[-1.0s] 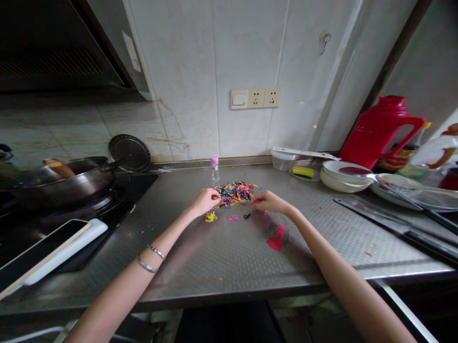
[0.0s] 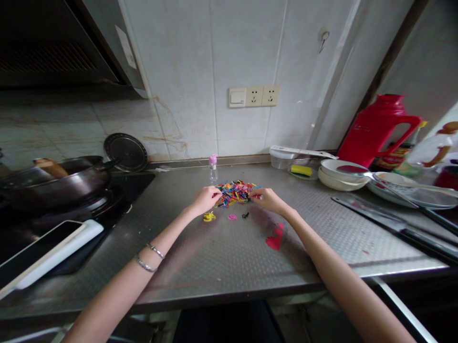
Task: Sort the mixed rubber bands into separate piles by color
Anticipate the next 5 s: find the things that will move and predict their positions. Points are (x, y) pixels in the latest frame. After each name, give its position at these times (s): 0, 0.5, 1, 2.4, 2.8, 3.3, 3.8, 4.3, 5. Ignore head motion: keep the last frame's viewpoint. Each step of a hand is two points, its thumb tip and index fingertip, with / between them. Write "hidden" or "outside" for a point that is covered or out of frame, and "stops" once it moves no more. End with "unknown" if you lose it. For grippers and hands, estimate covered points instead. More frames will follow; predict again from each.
blue rubber band: hidden hidden hidden hidden hidden hidden hidden (250, 198) (185, 221)
black rubber band: (220, 197) (244, 215) (243, 216) hidden hidden hidden hidden hidden hidden
pink rubber band: hidden hidden hidden hidden (208, 206) (229, 218) (230, 219) hidden hidden
left hand: (222, 196)/(223, 198) (242, 216)/(244, 215) (236, 207)/(236, 206) (206, 210)/(204, 210) (207, 208)/(206, 209) (229, 218)/(228, 219) (221, 202)/(220, 204) (212, 196)/(212, 199) (195, 192)/(195, 194)
right hand: (254, 199)/(248, 199) (259, 200)/(252, 198) (256, 200)/(254, 198) (241, 208)/(235, 205) (246, 204)/(241, 203) (258, 201)/(252, 198) (259, 202)/(254, 200) (257, 200)/(250, 200) (190, 221)/(183, 221)

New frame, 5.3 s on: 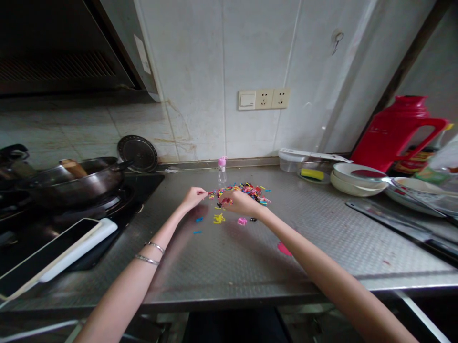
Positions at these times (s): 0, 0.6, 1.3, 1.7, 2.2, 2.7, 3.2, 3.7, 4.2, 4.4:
red rubber band: hidden hidden hidden hidden hidden hidden hidden (237, 206) (267, 214) (266, 217)
yellow rubber band: hidden hidden hidden hidden (236, 210) (223, 215) (219, 218) hidden hidden hidden
left hand: (208, 194)/(209, 197) (213, 197)/(213, 200) (216, 206)/(218, 206) (217, 208)/(218, 209) (235, 211)/(235, 213) (222, 215)/(222, 216) (220, 209)/(221, 212) stops
right hand: (226, 205)/(220, 205) (269, 200)/(267, 199) (257, 203)/(251, 201) (249, 217)/(240, 214) (256, 205)/(251, 205) (259, 206)/(252, 205) (245, 211)/(240, 211) (239, 209)/(238, 211) (269, 214)/(267, 217) (270, 217)/(268, 219)

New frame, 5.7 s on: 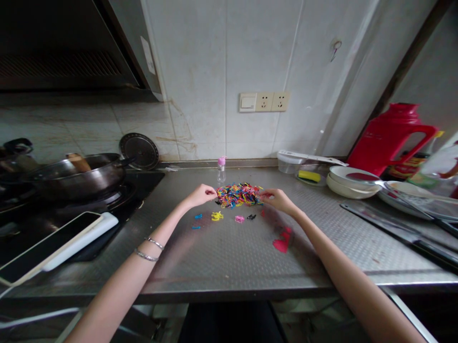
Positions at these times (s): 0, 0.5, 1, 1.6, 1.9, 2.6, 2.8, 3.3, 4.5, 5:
blue rubber band: hidden hidden hidden hidden hidden (220, 201) (203, 211) (196, 220) hidden hidden
left hand: (218, 196)/(218, 199) (231, 209)/(232, 210) (220, 219)/(219, 220) (197, 230)/(197, 226) (192, 233)/(193, 232) (192, 219)/(192, 221) (187, 207)/(189, 208) (188, 208)/(188, 206) (232, 203)/(232, 205) (233, 201)/(234, 203)
right hand: (261, 199)/(258, 196) (233, 207)/(226, 203) (235, 211)/(227, 207) (239, 205)/(230, 204) (237, 205)/(228, 203) (225, 203)/(215, 199) (208, 208)/(197, 204) (226, 205)/(218, 202) (255, 200)/(251, 200) (255, 201)/(252, 201)

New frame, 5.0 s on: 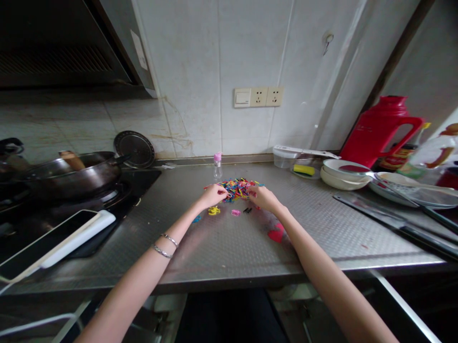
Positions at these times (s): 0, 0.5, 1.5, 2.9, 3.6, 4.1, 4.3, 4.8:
left hand: (228, 195)/(229, 197) (237, 211)/(237, 213) (234, 207)/(240, 210) (225, 202)/(225, 199) (226, 202)/(228, 202) (228, 201)/(227, 203) (229, 195)/(229, 199) (203, 201)/(203, 203)
right hand: (251, 195)/(248, 195) (245, 198)/(244, 197) (246, 197)/(244, 198) (245, 195)/(242, 197) (245, 198)/(241, 198) (241, 202)/(237, 201) stops

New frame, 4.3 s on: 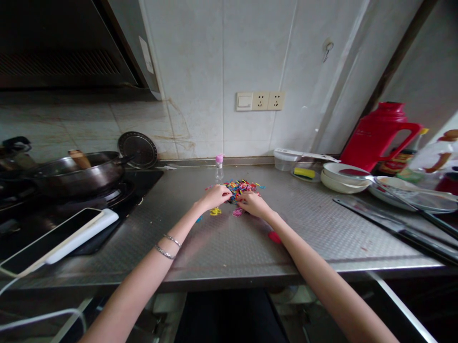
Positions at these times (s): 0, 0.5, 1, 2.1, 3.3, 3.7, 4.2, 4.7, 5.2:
left hand: (231, 195)/(231, 199) (205, 201)/(205, 203) (189, 207)/(191, 207) (207, 200)/(209, 200) (215, 200)/(217, 202) (214, 203)/(216, 205) (211, 193)/(213, 194) (214, 199)/(216, 199) (218, 196)/(218, 198)

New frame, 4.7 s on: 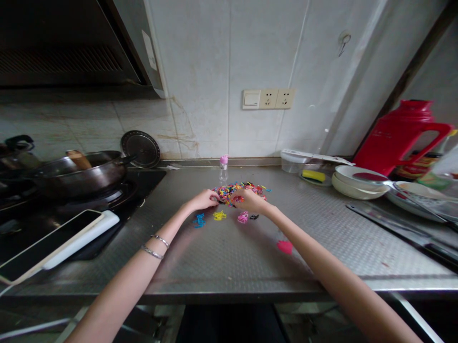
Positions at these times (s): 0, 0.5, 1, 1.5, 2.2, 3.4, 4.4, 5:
left hand: (218, 204)/(221, 203) (223, 201)/(223, 202) (247, 206)/(247, 208) (250, 203)/(248, 206) (222, 198)/(224, 199) (220, 202)/(222, 204) (228, 191)/(229, 192) (220, 192)/(220, 195)
right hand: (237, 202)/(229, 202) (255, 197)/(249, 197) (259, 197)/(254, 195) (261, 203)/(255, 201) (261, 201)/(254, 200) (251, 196)/(244, 194) (254, 199)/(248, 198) (240, 206)/(234, 205)

